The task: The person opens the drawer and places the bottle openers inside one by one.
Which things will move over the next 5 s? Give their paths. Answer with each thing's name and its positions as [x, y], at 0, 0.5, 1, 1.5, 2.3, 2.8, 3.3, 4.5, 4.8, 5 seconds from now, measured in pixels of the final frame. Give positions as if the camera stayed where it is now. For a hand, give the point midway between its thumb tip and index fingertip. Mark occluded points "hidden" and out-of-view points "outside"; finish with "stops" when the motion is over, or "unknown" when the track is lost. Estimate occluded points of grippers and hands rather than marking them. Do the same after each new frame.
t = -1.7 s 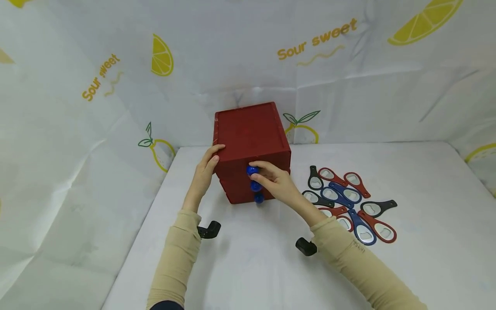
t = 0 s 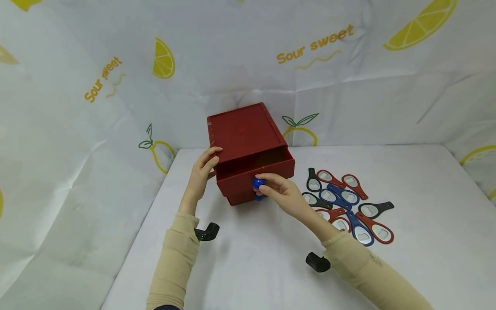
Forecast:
red drawer with blue knob: [255, 172] [257, 177] [259, 182] stops
blue bottle opener: [344, 195] [344, 195] [344, 195] [344, 195] [344, 195] [344, 195] [343, 191] [347, 194] [349, 186] [347, 180]
right hand: [264, 183] [268, 194] [274, 207] [281, 207] [344, 186] [353, 187] [354, 196] [359, 199] [364, 192] [363, 187]

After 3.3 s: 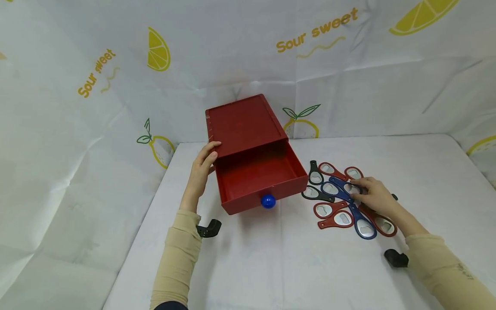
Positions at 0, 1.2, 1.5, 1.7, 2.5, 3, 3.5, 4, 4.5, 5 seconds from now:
blue bottle opener: [346, 186] [350, 189] [352, 180] [350, 175] [310, 150] [268, 152] [247, 171] [247, 179] stops
right hand: [357, 189] [362, 193] [367, 186] [367, 181] [326, 155] [281, 157] [258, 172] [256, 180] [257, 178] [258, 173]

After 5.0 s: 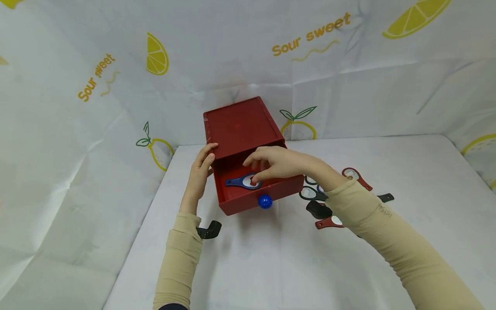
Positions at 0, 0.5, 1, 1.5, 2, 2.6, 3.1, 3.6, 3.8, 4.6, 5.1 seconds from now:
red bottle opener: [356, 177] [356, 177] [356, 177] [356, 177] [354, 177] [355, 178] [357, 175] [349, 162] [343, 159] [303, 147] [258, 155]
right hand: [255, 174] [294, 148] [350, 152] [364, 171] [368, 184] [371, 185] [374, 180] [368, 169] [363, 165] [323, 151] [280, 157]

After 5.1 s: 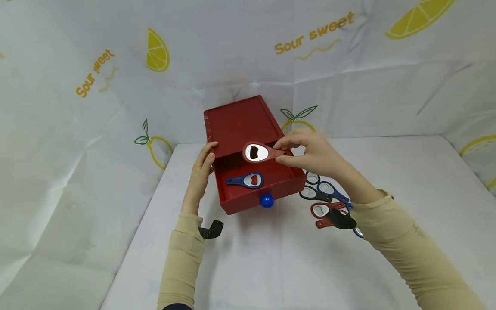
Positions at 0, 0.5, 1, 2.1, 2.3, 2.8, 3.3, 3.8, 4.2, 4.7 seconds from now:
red bottle opener: [262, 153] [239, 180] [241, 188] stops
right hand: [282, 156] [257, 178] [256, 184] [254, 175] [261, 168] [298, 147] [335, 146] [343, 157] [341, 169] [342, 176]

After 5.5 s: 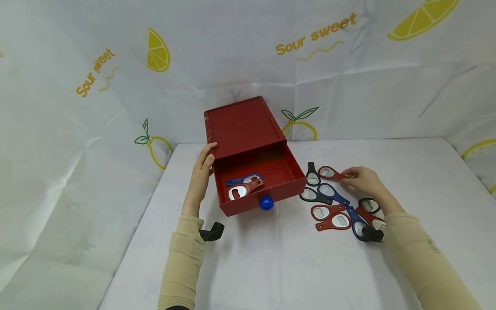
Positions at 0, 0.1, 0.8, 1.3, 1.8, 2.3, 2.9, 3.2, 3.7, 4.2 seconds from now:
red bottle opener: [332, 174] [332, 173] [328, 158] [312, 153] [291, 152] [255, 164] [249, 182] [250, 184] [251, 189] [251, 189]
right hand: [349, 179] [349, 177] [348, 166] [334, 160] [314, 157] [278, 165] [266, 179] [268, 180] [266, 176] [270, 167]

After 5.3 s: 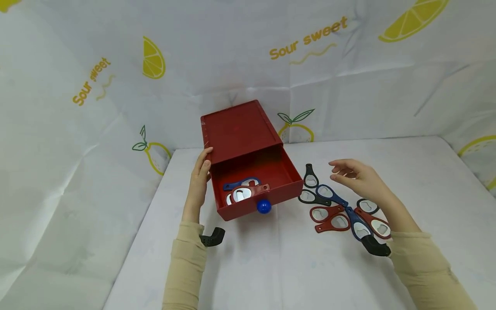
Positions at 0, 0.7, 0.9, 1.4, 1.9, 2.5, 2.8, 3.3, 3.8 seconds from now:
blue bottle opener: [329, 195] [329, 195] [329, 195] [329, 194] [330, 190] [329, 170] [319, 157] [275, 156] [261, 167]
right hand: [338, 171] [343, 194] [343, 198] [341, 200] [344, 193] [344, 174] [335, 162] [293, 159] [275, 168]

